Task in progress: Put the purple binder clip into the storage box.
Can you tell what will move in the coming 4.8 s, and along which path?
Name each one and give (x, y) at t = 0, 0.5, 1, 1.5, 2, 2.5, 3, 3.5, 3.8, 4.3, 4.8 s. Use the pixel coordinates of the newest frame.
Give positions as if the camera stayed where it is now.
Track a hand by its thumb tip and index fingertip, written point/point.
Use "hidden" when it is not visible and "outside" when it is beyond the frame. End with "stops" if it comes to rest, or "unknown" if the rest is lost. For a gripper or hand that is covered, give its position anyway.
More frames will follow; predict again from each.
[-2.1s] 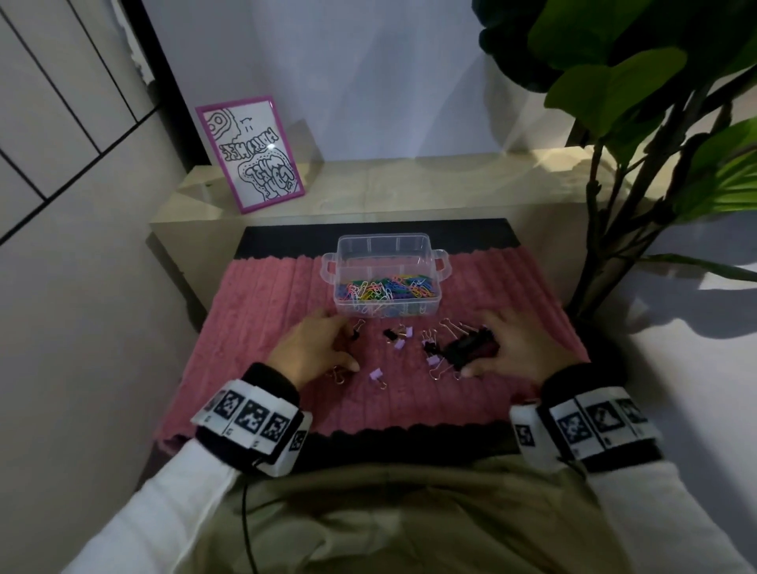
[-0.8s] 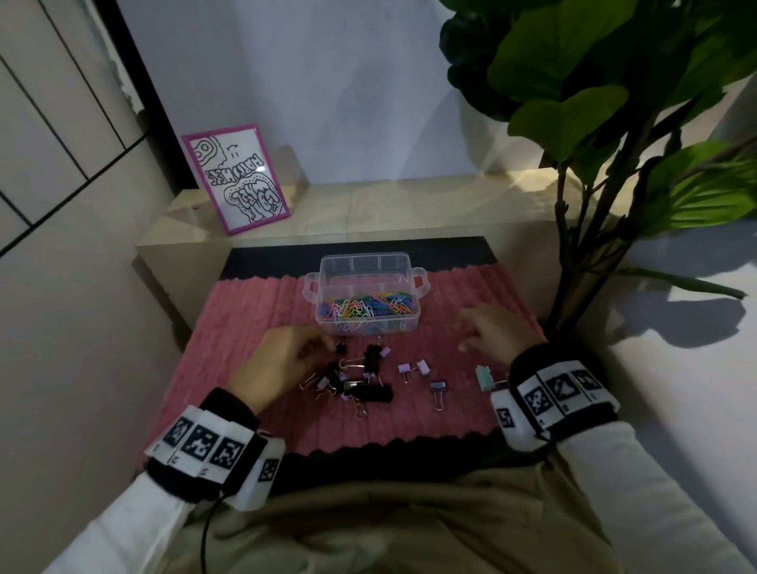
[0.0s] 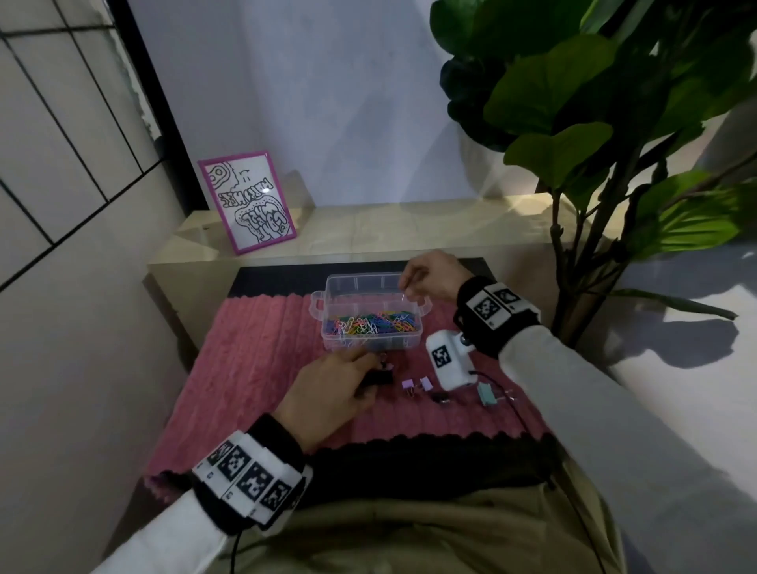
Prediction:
mint green binder clip: (487, 394) (487, 394) (487, 394) (487, 394) (487, 394) (487, 394) (482, 379) (409, 275) (398, 284) (387, 292) (387, 292)
large black binder clip: (378, 378) (292, 302) (353, 282) (339, 294) stops
large black binder clip: (361, 406) (361, 406) (361, 406) (361, 406) (361, 406) (364, 398) (340, 293) hidden hidden hidden hidden
black binder clip: (375, 376) (375, 376) (375, 376) (387, 323) (396, 279) (390, 299) (390, 299) (390, 299) (390, 299) hidden hidden
black binder clip: hidden (327, 388) (327, 388) (327, 388) (327, 388) (327, 388) (327, 388) (327, 388) (319, 378) (305, 362) (327, 304)
purple binder clip: (426, 383) (426, 383) (426, 383) (426, 383) (426, 383) (426, 383) (426, 383) (426, 383) (426, 383) (426, 383) (445, 389)
left hand: (378, 387)/(384, 365) (292, 321)/(296, 305) (344, 285)/(354, 276) (311, 321)/(327, 312) (355, 410)/(367, 393) (370, 412)/(374, 391) (352, 283)/(346, 276) (325, 373)/(330, 367) (332, 394)/(333, 377) (313, 379)/(319, 369) (327, 314)/(333, 304)
right hand: (414, 293)/(405, 291) (410, 321)/(403, 324) (389, 366)/(375, 354) (376, 372)/(371, 371) (395, 281)/(394, 279) (454, 373)/(462, 361) (477, 396)/(476, 384) (410, 270)/(408, 275) (398, 284)/(398, 272) (435, 422)/(410, 383) (440, 422)/(438, 397)

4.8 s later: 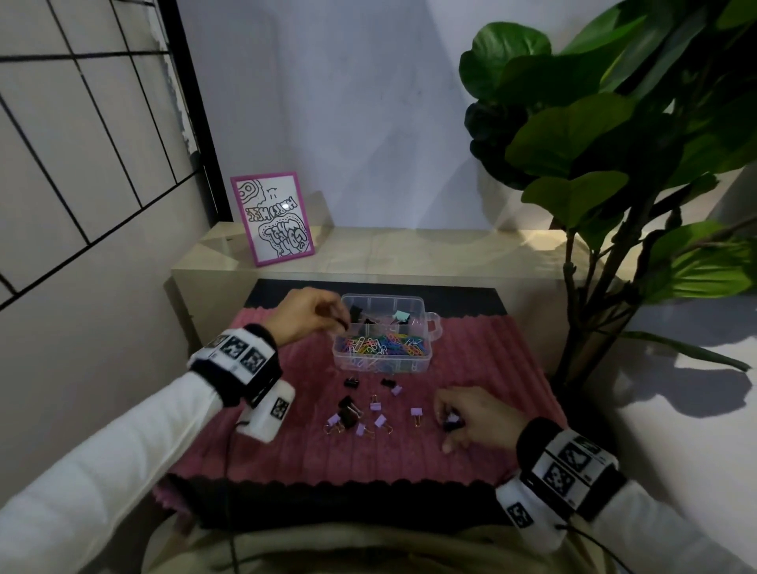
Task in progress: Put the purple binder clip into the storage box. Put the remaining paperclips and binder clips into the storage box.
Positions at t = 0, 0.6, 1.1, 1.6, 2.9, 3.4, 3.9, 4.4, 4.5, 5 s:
dark blue-gray binder clip: (453, 424) (468, 390) hidden hidden hidden hidden hidden hidden hidden hidden
black binder clip: (342, 322) (359, 316) hidden hidden hidden hidden hidden hidden hidden hidden
black binder clip: (348, 412) (348, 412) (348, 412) (346, 407) (352, 313) (368, 311) hidden hidden hidden hidden
small black binder clip: (388, 383) (388, 383) (388, 383) (388, 383) hidden (439, 400) (446, 375) hidden hidden hidden
purple binder clip: (452, 417) (470, 384) hidden hidden hidden hidden hidden hidden hidden hidden
purple binder clip: (334, 420) (334, 420) (334, 420) (334, 420) (334, 420) (334, 420) (334, 420) (334, 420) (327, 427) (315, 400)
left hand: (341, 332)/(348, 322) (344, 320)/(357, 313) (342, 404)/(354, 388) (350, 426)/(350, 412) (343, 316)/(355, 320) (361, 314)/(369, 299) (300, 405)/(317, 384) (326, 439)/(338, 403) (330, 449)/(339, 408) (313, 411)/(322, 403)
right hand: (444, 450)/(443, 424) (462, 375)/(461, 381) (397, 301)/(388, 298) (404, 372)/(395, 366) (439, 409)/(437, 399) (413, 418)/(421, 405) (429, 392)/(424, 388) (404, 294)/(400, 292) (398, 299)/(393, 295) (381, 385)/(373, 373)

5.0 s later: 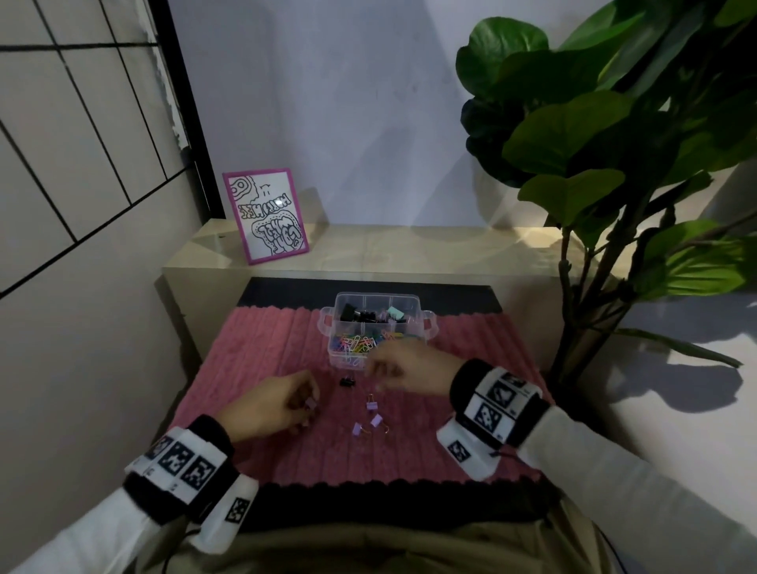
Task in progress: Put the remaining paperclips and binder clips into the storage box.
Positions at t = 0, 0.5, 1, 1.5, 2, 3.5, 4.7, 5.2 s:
clear plastic storage box: (377, 330) (377, 330) (377, 330) (377, 330) (377, 330) (377, 330) (380, 364) (383, 389)
purple binder clip: (376, 420) (395, 419) hidden hidden hidden hidden hidden hidden
purple binder clip: (371, 405) (393, 410) hidden hidden hidden hidden hidden hidden
left hand: (308, 412)/(317, 404) (334, 427)/(328, 421) (317, 419)/(337, 406) (378, 451)/(370, 424) (303, 462)/(284, 467) (261, 370)/(280, 357) (335, 364)/(322, 342) (329, 390)/(329, 369)
right hand: (377, 385)/(369, 373) (385, 426)/(384, 421) (401, 288)/(398, 290) (411, 329)/(407, 329) (352, 384)/(348, 376) (479, 376)/(473, 374) (419, 361)/(430, 377) (426, 383)/(434, 388)

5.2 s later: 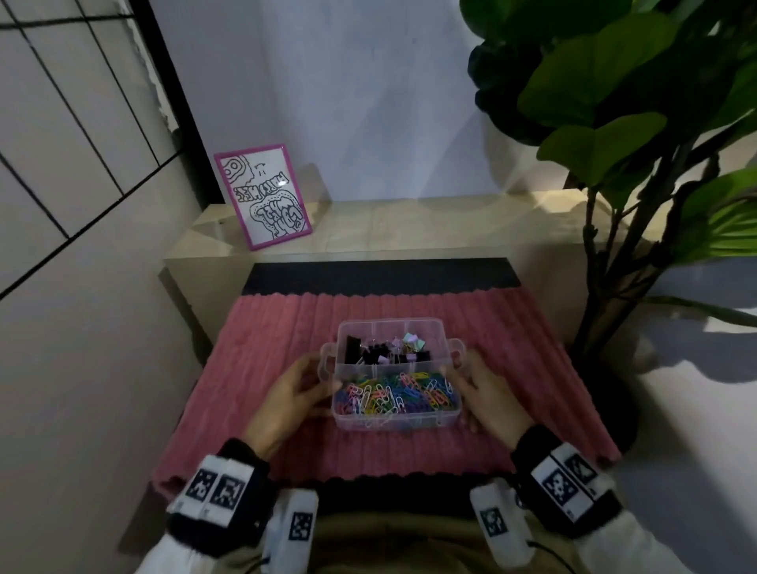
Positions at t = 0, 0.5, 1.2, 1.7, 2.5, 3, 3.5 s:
left hand: (338, 379)/(338, 357) (343, 386)/(339, 363) (344, 379)/(334, 357) (344, 379)/(337, 353) (330, 373)/(322, 356) (347, 403)/(378, 378) (314, 419)/(349, 388)
right hand: (441, 366)/(450, 371) (444, 354)/(450, 369) (446, 348)/(450, 330) (412, 347)/(383, 334) (460, 371)/(465, 363) (458, 496)/(427, 445) (454, 417)/(424, 403)

